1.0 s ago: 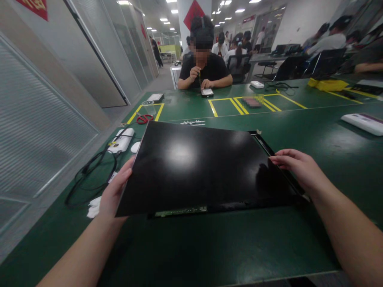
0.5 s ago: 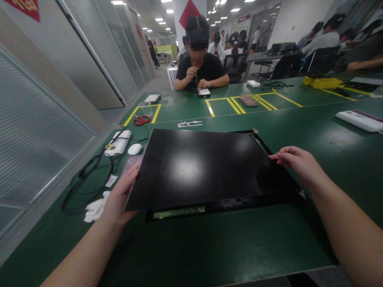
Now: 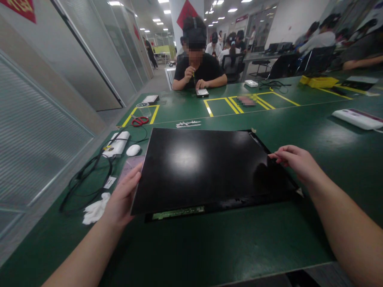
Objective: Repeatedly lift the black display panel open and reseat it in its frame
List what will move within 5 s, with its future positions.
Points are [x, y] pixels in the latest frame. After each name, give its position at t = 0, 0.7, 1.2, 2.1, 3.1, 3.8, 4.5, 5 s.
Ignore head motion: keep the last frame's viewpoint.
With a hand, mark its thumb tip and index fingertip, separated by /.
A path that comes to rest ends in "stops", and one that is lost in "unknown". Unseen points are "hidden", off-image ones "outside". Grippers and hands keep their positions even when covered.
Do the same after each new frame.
black display panel: [211, 167] [213, 166] [214, 166] [215, 166] [216, 166] stops
left hand: [144, 171]/[147, 159] [153, 171]/[155, 162] [159, 170]/[160, 159] [159, 171]/[160, 160] [161, 173]/[162, 161] [159, 174]/[162, 161] [166, 181]/[163, 164] [168, 185]/[167, 173]
right hand: [272, 153]/[276, 154] [273, 154]/[277, 155] [266, 159]/[269, 160] [266, 159]/[266, 160] [267, 159]/[266, 161] [267, 160]/[266, 161] [268, 160]/[267, 161] [269, 158]/[269, 159]

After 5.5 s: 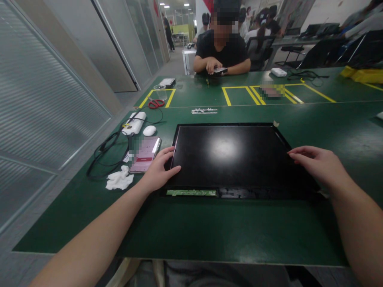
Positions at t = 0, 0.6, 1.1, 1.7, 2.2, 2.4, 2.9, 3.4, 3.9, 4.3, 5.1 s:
left hand: [180, 166]/[180, 157] [181, 168]/[181, 154] [179, 168]/[179, 156] [183, 181]/[184, 167] [184, 184]/[189, 180] [184, 184]/[190, 179] [183, 183]/[190, 180] [178, 167]/[183, 159] [181, 171]/[177, 155] [182, 171]/[177, 155] [182, 177]/[177, 166]
right hand: [290, 155]/[289, 156] [290, 155]/[289, 156] [290, 155]/[289, 156] [289, 156]/[288, 157] [289, 156]/[287, 157] [289, 156]/[288, 157] [290, 156]/[288, 156] [294, 154]/[292, 155] [287, 156]/[285, 151] [284, 158]/[281, 149] [286, 158]/[282, 158]

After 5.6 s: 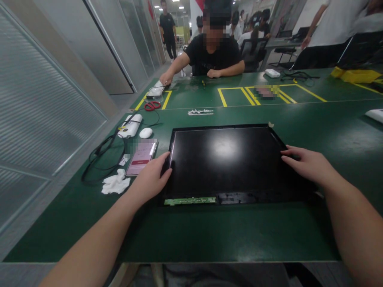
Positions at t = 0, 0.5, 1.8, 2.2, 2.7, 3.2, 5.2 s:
left hand: [171, 168]/[169, 154] [167, 167]/[173, 155] [171, 161]/[164, 150] [177, 159]/[167, 151] [177, 162]/[175, 150] [172, 160]/[173, 148] [168, 167]/[171, 140]
right hand: [282, 156]/[279, 155] [282, 156]/[278, 152] [281, 157]/[277, 154] [280, 157]/[277, 154] [280, 157]/[277, 153] [280, 157]/[277, 154] [284, 148]/[281, 148]

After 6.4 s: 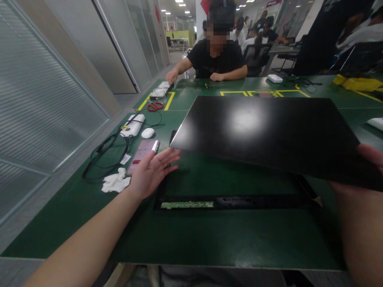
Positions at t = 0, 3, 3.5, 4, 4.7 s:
black display panel: [269, 136] [288, 131] [238, 147] [218, 149] [217, 152]
left hand: [156, 147]/[177, 149] [171, 155]/[176, 151] [164, 155]/[170, 148] [157, 154]/[162, 143] [156, 156]/[161, 144]
right hand: [355, 142]/[326, 127] [351, 152]/[350, 144] [310, 151]/[301, 150] [289, 153]/[285, 150] [293, 153]/[293, 141]

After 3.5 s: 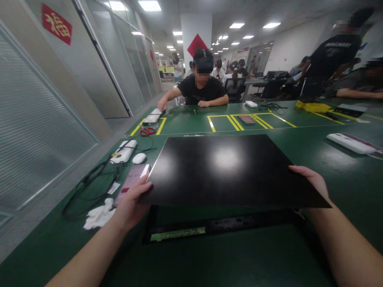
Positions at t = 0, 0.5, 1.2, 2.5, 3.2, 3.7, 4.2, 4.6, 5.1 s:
black display panel: [224, 167] [207, 171] [206, 174] [209, 176] [210, 177] [210, 177] [211, 179] [212, 181] [212, 182]
left hand: [156, 182]/[162, 173] [149, 182]/[154, 170] [148, 183]/[153, 170] [161, 188]/[161, 178] [165, 193]/[162, 182] [162, 195]/[161, 182] [165, 194]/[160, 174] [169, 194]/[161, 178] [166, 195]/[160, 179]
right hand: [285, 167]/[278, 165] [270, 169]/[266, 166] [273, 169]/[272, 157] [274, 165]/[273, 163] [273, 169]/[272, 165] [272, 170]/[272, 166] [273, 171]/[271, 170] stops

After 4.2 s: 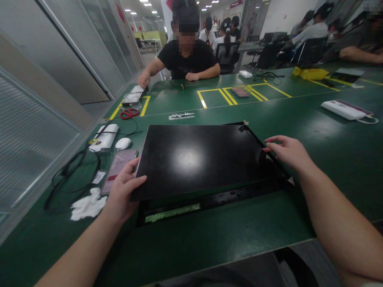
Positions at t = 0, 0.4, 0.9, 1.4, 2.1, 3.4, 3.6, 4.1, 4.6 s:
black display panel: [202, 158] [204, 160] [204, 160] [205, 162] [208, 163] [213, 162] stops
left hand: [152, 178]/[146, 158] [156, 178]/[146, 162] [154, 179]/[146, 163] [155, 179]/[148, 166] [157, 175]/[152, 170] [159, 179]/[153, 178] stops

